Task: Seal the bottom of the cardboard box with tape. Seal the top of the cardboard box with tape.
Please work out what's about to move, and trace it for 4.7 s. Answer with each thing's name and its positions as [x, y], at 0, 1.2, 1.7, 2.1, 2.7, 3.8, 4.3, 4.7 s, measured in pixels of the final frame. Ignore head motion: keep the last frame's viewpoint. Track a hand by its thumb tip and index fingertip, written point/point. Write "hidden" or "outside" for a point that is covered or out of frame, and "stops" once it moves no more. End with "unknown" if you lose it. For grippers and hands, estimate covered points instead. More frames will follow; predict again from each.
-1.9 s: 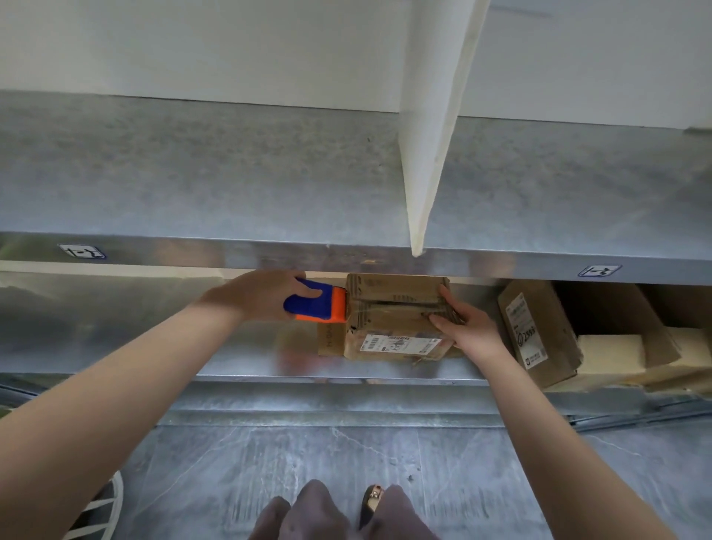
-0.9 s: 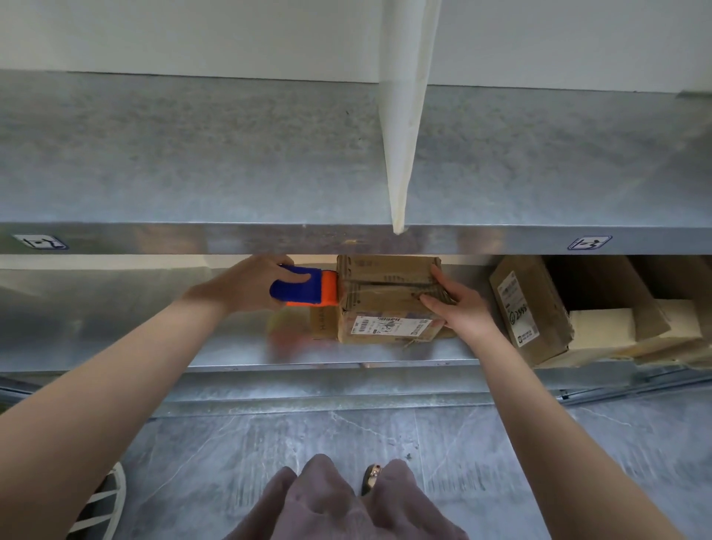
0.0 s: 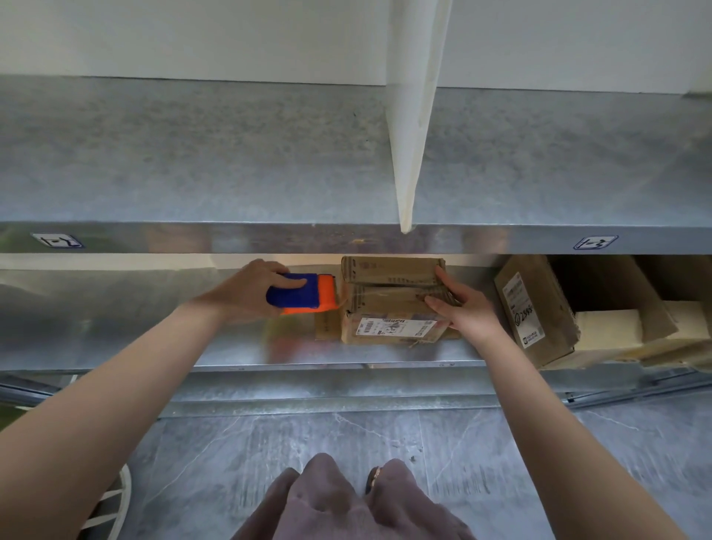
small brown cardboard box: [393, 299] [392, 298] [389, 299] [390, 300] [391, 304] [387, 316] [395, 312] [394, 312]
blue and orange tape dispenser: [296, 294] [272, 325] [262, 327] stops
left hand: [286, 311]/[305, 280] [273, 337]/[289, 314] [333, 301]/[328, 270] [366, 312]/[360, 274] [361, 304]/[356, 276] [381, 346]/[367, 305] [380, 344]/[373, 295] [260, 359]/[256, 303]
right hand: [425, 298]/[436, 266] [425, 295]/[439, 266] [425, 294]/[436, 261] [419, 302]/[426, 272] [415, 306]/[419, 269] [396, 321]/[395, 293] [405, 336]/[416, 293] [301, 361]/[297, 330]

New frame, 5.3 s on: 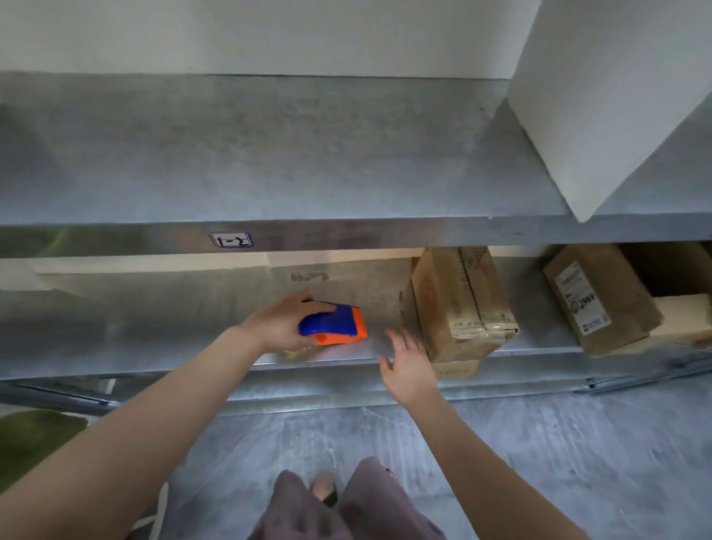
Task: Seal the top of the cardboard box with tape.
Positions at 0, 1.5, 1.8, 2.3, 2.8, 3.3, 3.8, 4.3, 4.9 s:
blue and orange tape dispenser: [323, 325] [339, 308] [351, 309] [365, 317] [390, 309] [359, 323] [376, 335] [375, 335] [349, 333]
left hand: [320, 343]/[332, 306] [313, 332]/[341, 287] [326, 336]/[355, 291] [343, 340]/[370, 300] [361, 335]/[388, 292] [346, 354]/[368, 304] [370, 359]/[391, 312] [370, 359]/[392, 316] [339, 356]/[365, 315]
right hand: [383, 354]/[390, 327] [401, 310]/[381, 315] [420, 314]/[409, 310] [419, 322]/[408, 318] [478, 322]/[469, 326] [547, 315]/[542, 322] [504, 321]/[512, 322] [490, 320]/[502, 291] [483, 319]/[494, 290]

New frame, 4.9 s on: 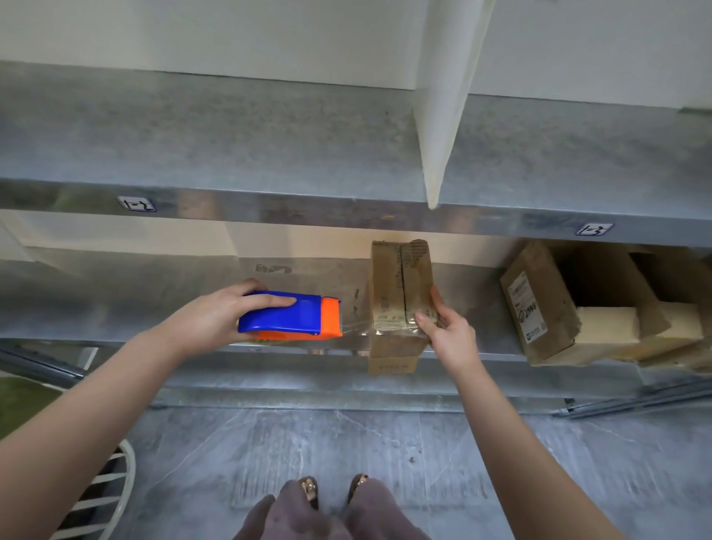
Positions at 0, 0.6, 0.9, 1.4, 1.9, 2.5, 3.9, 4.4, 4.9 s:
small brown cardboard box: [399, 303] [400, 302] [400, 301] [401, 302] [403, 301] [406, 302] [416, 301] [417, 304] [421, 330]
left hand: [269, 334]/[293, 297] [295, 325]/[321, 301] [269, 335]/[298, 303] [368, 326]/[372, 285] [397, 340]/[395, 301] [398, 323]/[380, 303] [413, 341]/[412, 310] [395, 309]/[396, 251] [393, 333]/[381, 291]
right hand: [414, 314]/[431, 289] [414, 311]/[431, 287] [415, 312]/[432, 287] [416, 314]/[434, 287] [420, 326]/[418, 308] [421, 334]/[425, 304] [440, 319]/[441, 297] [409, 346]/[454, 294] [448, 360]/[470, 319]

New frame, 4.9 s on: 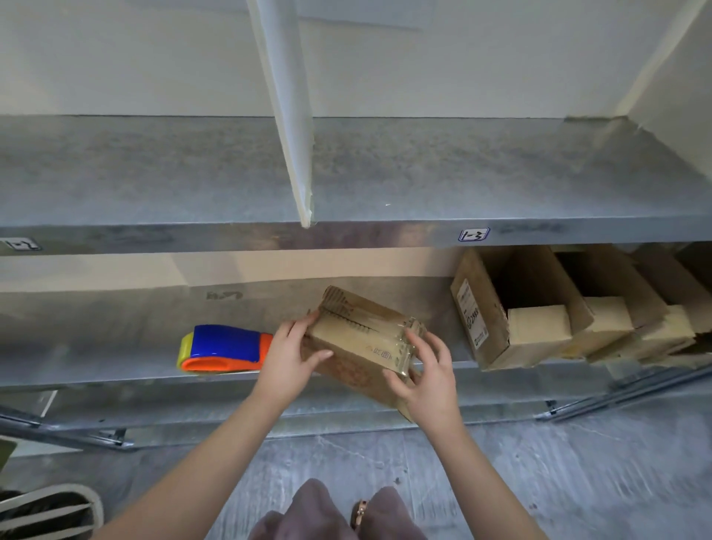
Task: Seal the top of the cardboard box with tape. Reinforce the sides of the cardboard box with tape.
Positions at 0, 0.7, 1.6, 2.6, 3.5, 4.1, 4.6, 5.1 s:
small brown cardboard box: [363, 345] [354, 323] [345, 334] [341, 324] stops
blue and orange tape dispenser: [225, 349] [225, 349] [225, 349] [226, 349] [242, 351] [230, 357] [199, 356] [205, 338]
left hand: [330, 350]/[317, 310] [316, 349]/[306, 326] [328, 348]/[325, 323] [255, 372]/[257, 341] [229, 360]/[244, 332] [214, 373]/[223, 336] [184, 377]/[192, 336] [179, 361]/[194, 316]
right hand: [384, 372]/[403, 330] [388, 344]/[391, 302] [379, 337]/[386, 299] [325, 373]/[326, 344] [274, 382]/[286, 353] [258, 379]/[277, 347] [267, 380]/[273, 355] [264, 350]/[255, 353]

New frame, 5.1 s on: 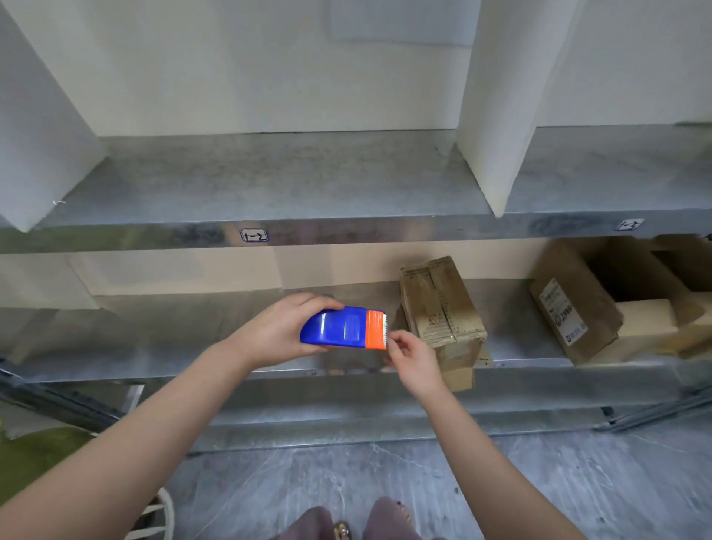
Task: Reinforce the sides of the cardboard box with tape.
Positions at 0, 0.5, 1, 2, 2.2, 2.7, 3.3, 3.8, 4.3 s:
blue and orange tape dispenser: [339, 328] [348, 347] [377, 351] [395, 340] [391, 341] [371, 345] [358, 343] [351, 343] [351, 343]
left hand: [330, 346]/[340, 306] [339, 371]/[342, 324] [370, 374]/[366, 328] [388, 354]/[388, 314] [382, 357]/[383, 316] [368, 356]/[374, 320] [358, 352]/[362, 325] [407, 339]/[400, 309] [455, 358]/[447, 323]
right hand: [385, 342]/[378, 344] [487, 341]/[486, 354] [503, 327]/[502, 336] [465, 331]/[471, 306] [463, 330]/[470, 304] [460, 329]/[467, 304] [460, 327]/[467, 302] [465, 326]/[473, 302] [478, 354]/[475, 326]

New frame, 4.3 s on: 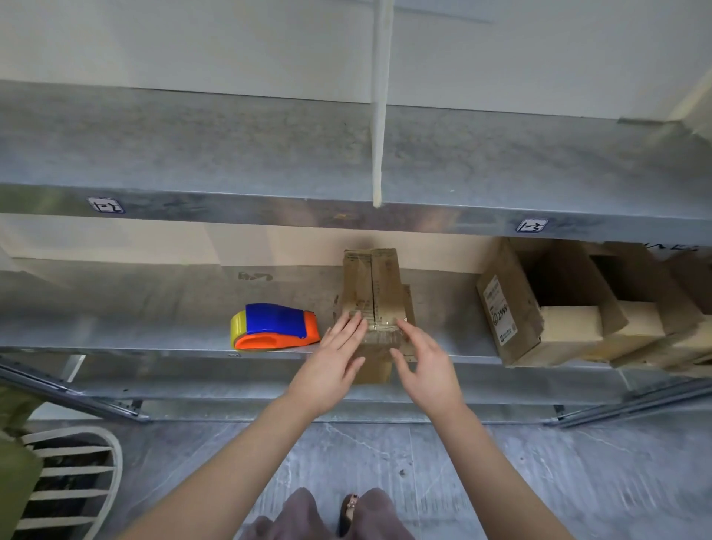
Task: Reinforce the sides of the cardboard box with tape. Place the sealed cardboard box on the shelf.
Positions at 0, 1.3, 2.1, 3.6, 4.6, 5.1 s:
small brown cardboard box: [373, 312] [373, 312] [372, 311] [386, 296] [458, 305] [491, 308]
left hand: [366, 351]/[365, 315] [345, 347]/[357, 310] [364, 308]/[340, 273] [375, 349]/[353, 291] [393, 332]/[390, 295] [482, 361]/[469, 311]
right hand: [393, 349]/[396, 320] [406, 346]/[398, 326] [391, 311]/[404, 296] [384, 354]/[414, 313] [448, 353]/[477, 329] [496, 356]/[532, 336]

